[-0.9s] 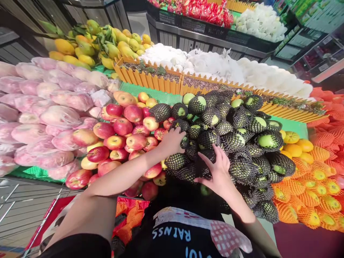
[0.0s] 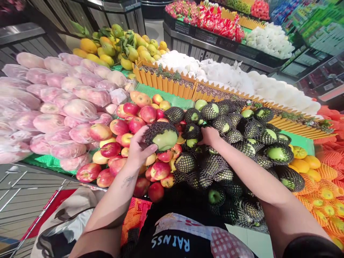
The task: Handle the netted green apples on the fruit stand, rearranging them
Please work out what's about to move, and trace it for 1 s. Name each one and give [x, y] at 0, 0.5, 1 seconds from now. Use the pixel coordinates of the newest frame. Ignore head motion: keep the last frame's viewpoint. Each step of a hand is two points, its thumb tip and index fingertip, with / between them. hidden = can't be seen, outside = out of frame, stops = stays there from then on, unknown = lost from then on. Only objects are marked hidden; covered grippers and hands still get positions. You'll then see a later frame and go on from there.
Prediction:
green apple in black foam net: [161, 136] [191, 144] [192, 145]
left hand: [155, 145]/[150, 129] [197, 151]/[195, 136] [181, 120]/[179, 111]
right hand: [199, 145]/[202, 133] [224, 123]/[226, 112] [248, 111]/[250, 108]

